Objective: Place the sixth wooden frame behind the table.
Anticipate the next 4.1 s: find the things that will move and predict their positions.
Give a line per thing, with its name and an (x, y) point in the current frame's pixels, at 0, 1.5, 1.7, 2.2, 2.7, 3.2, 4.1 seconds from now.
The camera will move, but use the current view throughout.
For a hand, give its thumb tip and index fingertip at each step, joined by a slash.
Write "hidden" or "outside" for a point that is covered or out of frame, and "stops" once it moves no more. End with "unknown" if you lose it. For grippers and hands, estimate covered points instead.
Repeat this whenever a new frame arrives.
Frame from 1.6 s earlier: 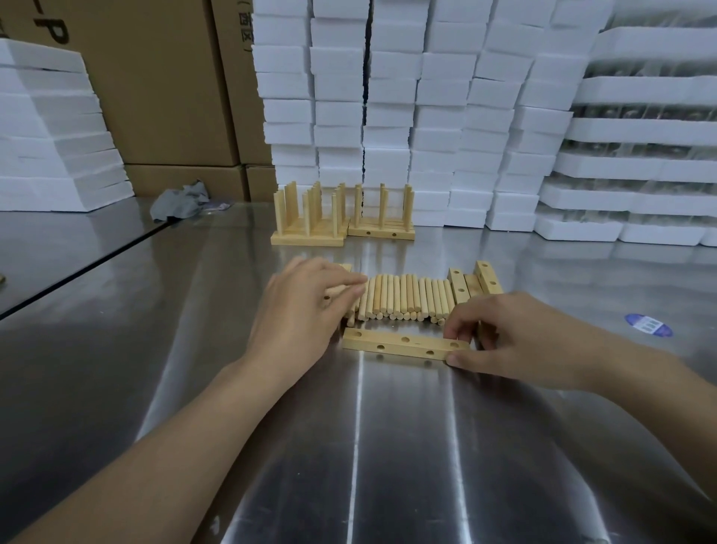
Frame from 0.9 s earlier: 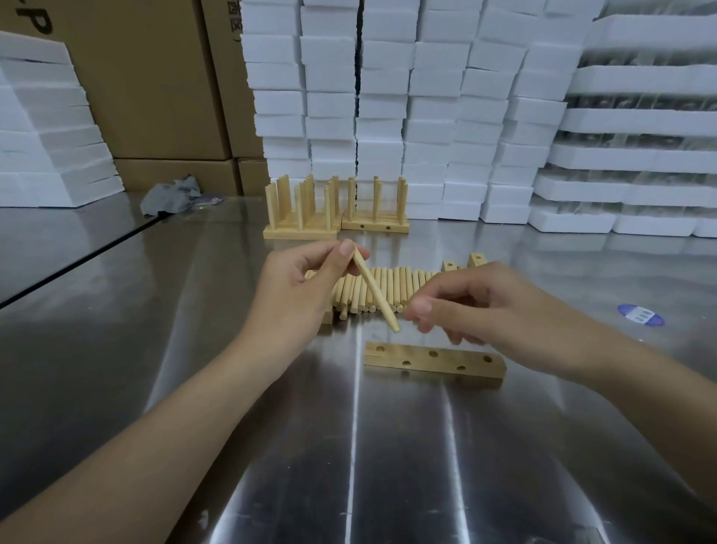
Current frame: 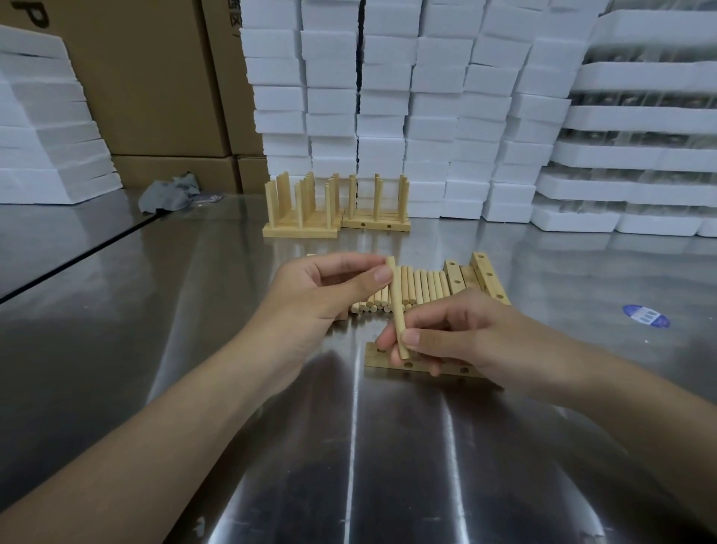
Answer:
wooden strip with holes: (432, 365) (429, 364) (429, 364) (425, 364) (425, 364) (425, 364) (359, 280)
wooden dowel: (398, 308) (384, 310) (385, 312) (385, 313) (385, 319) (385, 320) (400, 275)
left hand: (385, 273)/(387, 260) (387, 293)/(390, 275) (386, 300)/(394, 278) (386, 309)/(399, 294) (390, 320)/(400, 311) (391, 325)/(400, 321) (355, 270)/(384, 260)
right hand: (405, 335)/(385, 348) (405, 329)/(390, 333) (404, 329)/(389, 333) (392, 275)/(379, 259) (378, 287)/(383, 290) (376, 291)/(378, 298) (403, 277)/(425, 307)

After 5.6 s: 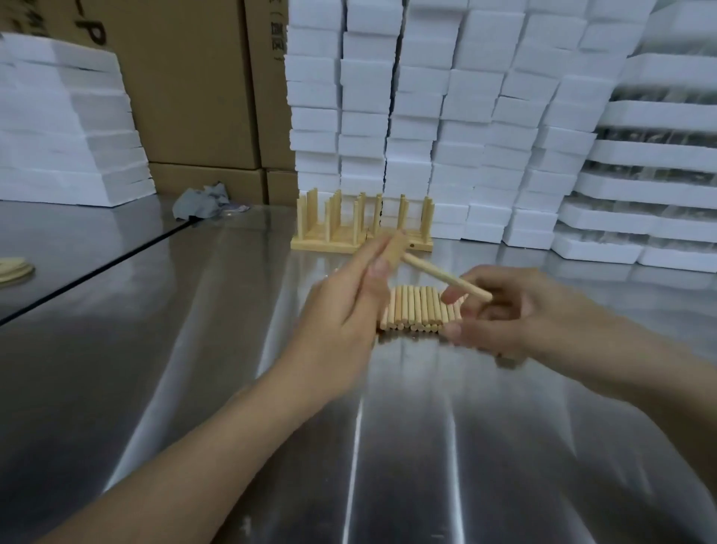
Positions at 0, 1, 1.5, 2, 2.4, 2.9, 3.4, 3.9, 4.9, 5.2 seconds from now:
wooden strip with holes: (383, 269) (292, 289) (295, 294) (324, 309) (319, 305) (317, 304) (326, 310) (342, 310) (346, 303) (361, 305)
wooden dowel: (446, 277) (290, 217) (286, 218) (324, 215) (317, 211) (312, 210) (343, 216) (411, 258) (413, 255) (435, 274)
wooden dowel: hidden hidden (404, 279) (424, 287) (417, 289) (412, 293) (410, 299) (400, 315) (408, 325) (422, 338)
left hand: (379, 256)/(399, 233) (271, 262)/(305, 257) (283, 248)/(318, 263) (384, 285)/(362, 269) (380, 281)/(359, 256) (371, 288)/(353, 258) (351, 268)/(368, 265) (350, 256)/(387, 292) (373, 282)/(383, 272) (384, 292)/(394, 289)
right hand: (440, 332)/(445, 317) (381, 331)/(378, 317) (420, 282)/(419, 275) (450, 306)/(466, 300) (439, 319)/(454, 309) (429, 322)/(447, 306) (432, 320)/(444, 310) (421, 333)/(432, 323) (433, 319)/(440, 365) (427, 314)/(472, 367)

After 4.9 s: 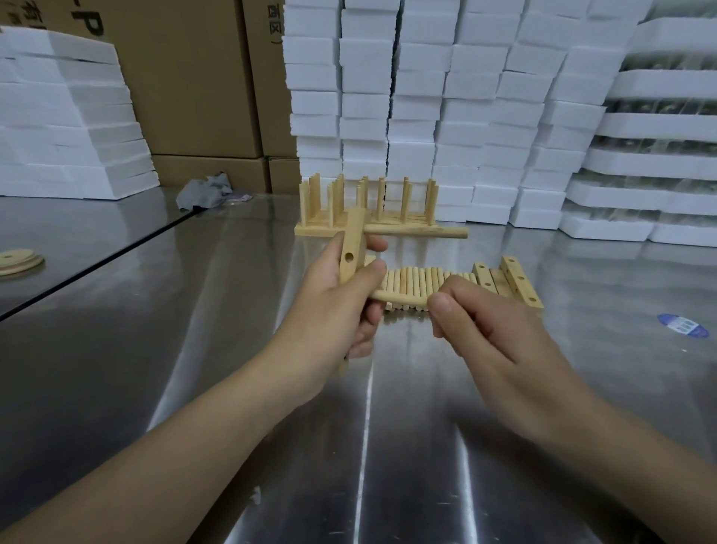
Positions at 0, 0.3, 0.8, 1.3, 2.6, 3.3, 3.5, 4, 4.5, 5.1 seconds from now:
wooden strip with holes: (350, 280) (364, 280) (275, 276) (290, 274) (316, 283) (325, 285) (330, 288) (330, 289) (328, 288) (358, 272)
wooden dowel: (416, 231) (438, 248) (280, 208) (294, 206) (338, 209) (364, 221) (374, 224) (379, 227) (381, 221) (335, 194)
wooden dowel: (412, 301) (426, 312) (306, 245) (319, 244) (353, 256) (372, 274) (379, 280) (381, 286) (383, 287) (389, 231)
wooden dowel: hidden hidden hidden (378, 283) (383, 316) (375, 331) (377, 339) (380, 344) (383, 344) (423, 339)
left hand: (376, 260)/(386, 249) (387, 268)/(397, 263) (289, 255)/(288, 250) (306, 253)/(307, 253) (342, 256)/(350, 253) (355, 260)/(361, 258) (361, 259)/(368, 258) (363, 259)/(369, 260) (356, 253)/(367, 258) (347, 231)/(375, 266)
right hand: (437, 292)/(445, 338) (432, 289)/(477, 340) (393, 308)/(390, 278) (383, 284)/(376, 276) (412, 318)/(417, 304) (400, 331)/(407, 325) (406, 324)/(419, 354) (401, 328)/(415, 366) (398, 336)/(413, 368) (394, 312)/(415, 295)

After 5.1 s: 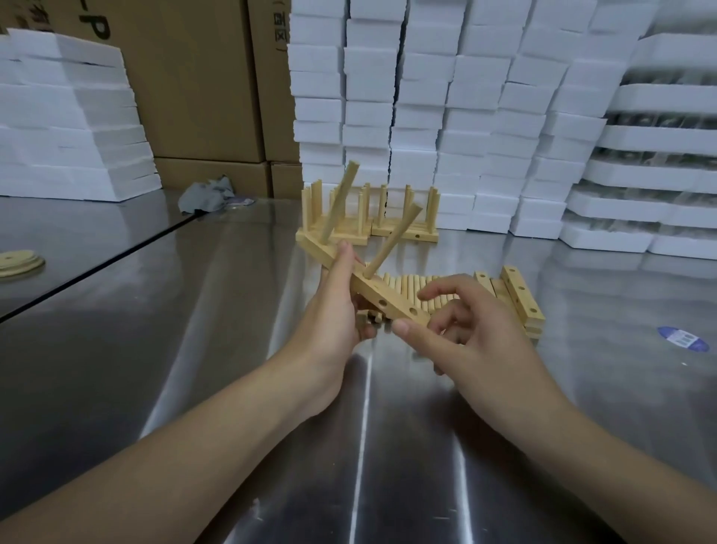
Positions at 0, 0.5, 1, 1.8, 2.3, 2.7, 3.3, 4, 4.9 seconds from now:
wooden strip with holes: (361, 282) (345, 260) (346, 270) (377, 284) (377, 277) (380, 279) (393, 280) (385, 284) (387, 271)
wooden dowel: (338, 203) (321, 192) (328, 200) (360, 205) (371, 231) (384, 247) (421, 268) (408, 264) (351, 202)
wooden dowel: (392, 241) (368, 218) (373, 229) (410, 247) (423, 267) (433, 278) (461, 290) (449, 294) (410, 228)
wooden dowel: (425, 349) (454, 346) (458, 291) (459, 283) (461, 300) (464, 305) (470, 309) (469, 319) (463, 250)
left hand: (350, 240)/(378, 275) (341, 232)/(358, 251) (342, 238)/(356, 260) (372, 255)/(385, 279) (382, 260)/(388, 265) (386, 267)/(391, 267) (400, 274)/(403, 262) (396, 273)/(400, 272) (381, 245)/(391, 266)
right hand: (396, 322)/(417, 305) (447, 286)/(446, 292) (471, 279)/(474, 287) (469, 280)/(471, 278) (456, 308)/(445, 297) (453, 305)/(446, 307) (450, 301)/(442, 310) (442, 309)/(436, 319) (439, 297)/(438, 292)

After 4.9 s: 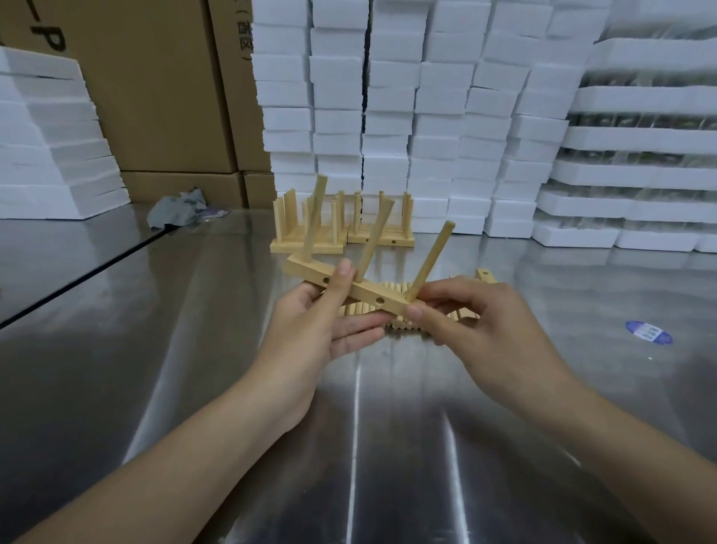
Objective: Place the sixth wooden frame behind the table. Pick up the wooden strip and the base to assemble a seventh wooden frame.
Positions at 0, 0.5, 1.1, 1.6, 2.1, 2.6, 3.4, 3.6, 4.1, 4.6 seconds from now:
wooden strip with holes: (354, 286) (407, 223) (380, 246) stops
wooden dowel: (314, 218) (373, 190) (357, 220) stops
wooden dowel: (374, 241) (409, 192) (386, 222) stops
wooden dowel: (430, 260) (446, 194) (416, 224) (409, 221) stops
wooden strip with holes: (486, 277) (486, 277) (486, 277) (486, 277) (486, 277) (505, 290) (409, 350) (402, 363) stops
left hand: (347, 260)/(362, 278) (261, 267)/(271, 251) (268, 262)/(280, 254) (275, 263)/(292, 261) (283, 269)/(298, 270) (277, 269)/(291, 270) (324, 277)/(339, 272) (349, 292)/(358, 282) (371, 323)/(367, 298) (360, 323)/(374, 296)
right hand: (409, 309)/(408, 303) (438, 224)/(440, 224) (410, 252)/(415, 249) (404, 250)/(415, 246) (457, 235)/(469, 241) (491, 284)/(530, 321) (447, 348)/(440, 342) (442, 368)/(440, 359) (439, 370)/(435, 362) (438, 372)/(432, 363)

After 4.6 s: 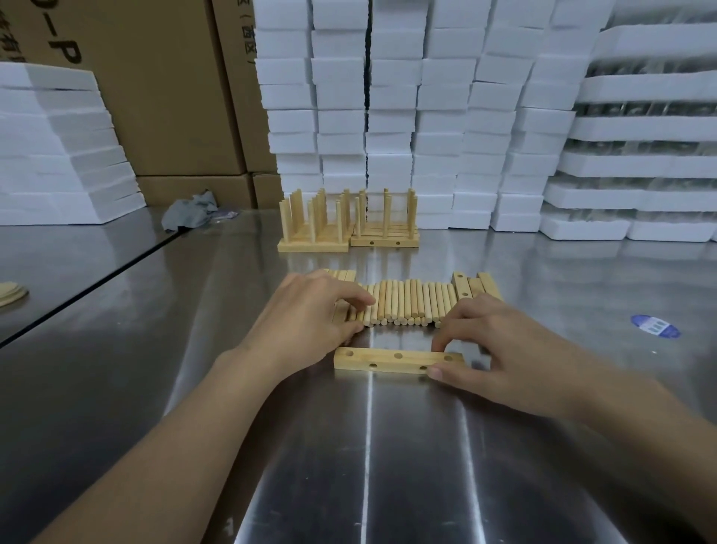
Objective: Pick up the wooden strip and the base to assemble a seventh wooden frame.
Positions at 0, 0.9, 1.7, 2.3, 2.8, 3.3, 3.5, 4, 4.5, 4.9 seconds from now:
wooden strip with holes: (398, 360) (431, 361) (431, 361) (431, 359) (430, 358) stops
wooden dowel: hidden (382, 280) (409, 303) (384, 308) (390, 321) (390, 325) stops
left hand: (362, 320)/(376, 293) (350, 244)/(353, 234) (404, 277)/(407, 263) (383, 289)/(386, 273) (389, 307)/(397, 287) (388, 310)/(399, 291) (399, 323)/(402, 310) (393, 319)/(405, 321) (387, 326)/(402, 320) (392, 360)/(392, 347)
right hand: (434, 366)/(431, 357) (432, 332)/(430, 325) (410, 345)/(399, 347) (433, 338)/(414, 328) (424, 352)/(415, 337) (423, 352)/(415, 342) (421, 353)/(415, 343) (385, 297)/(384, 290) (380, 305)/(385, 305) (372, 321)/(382, 326)

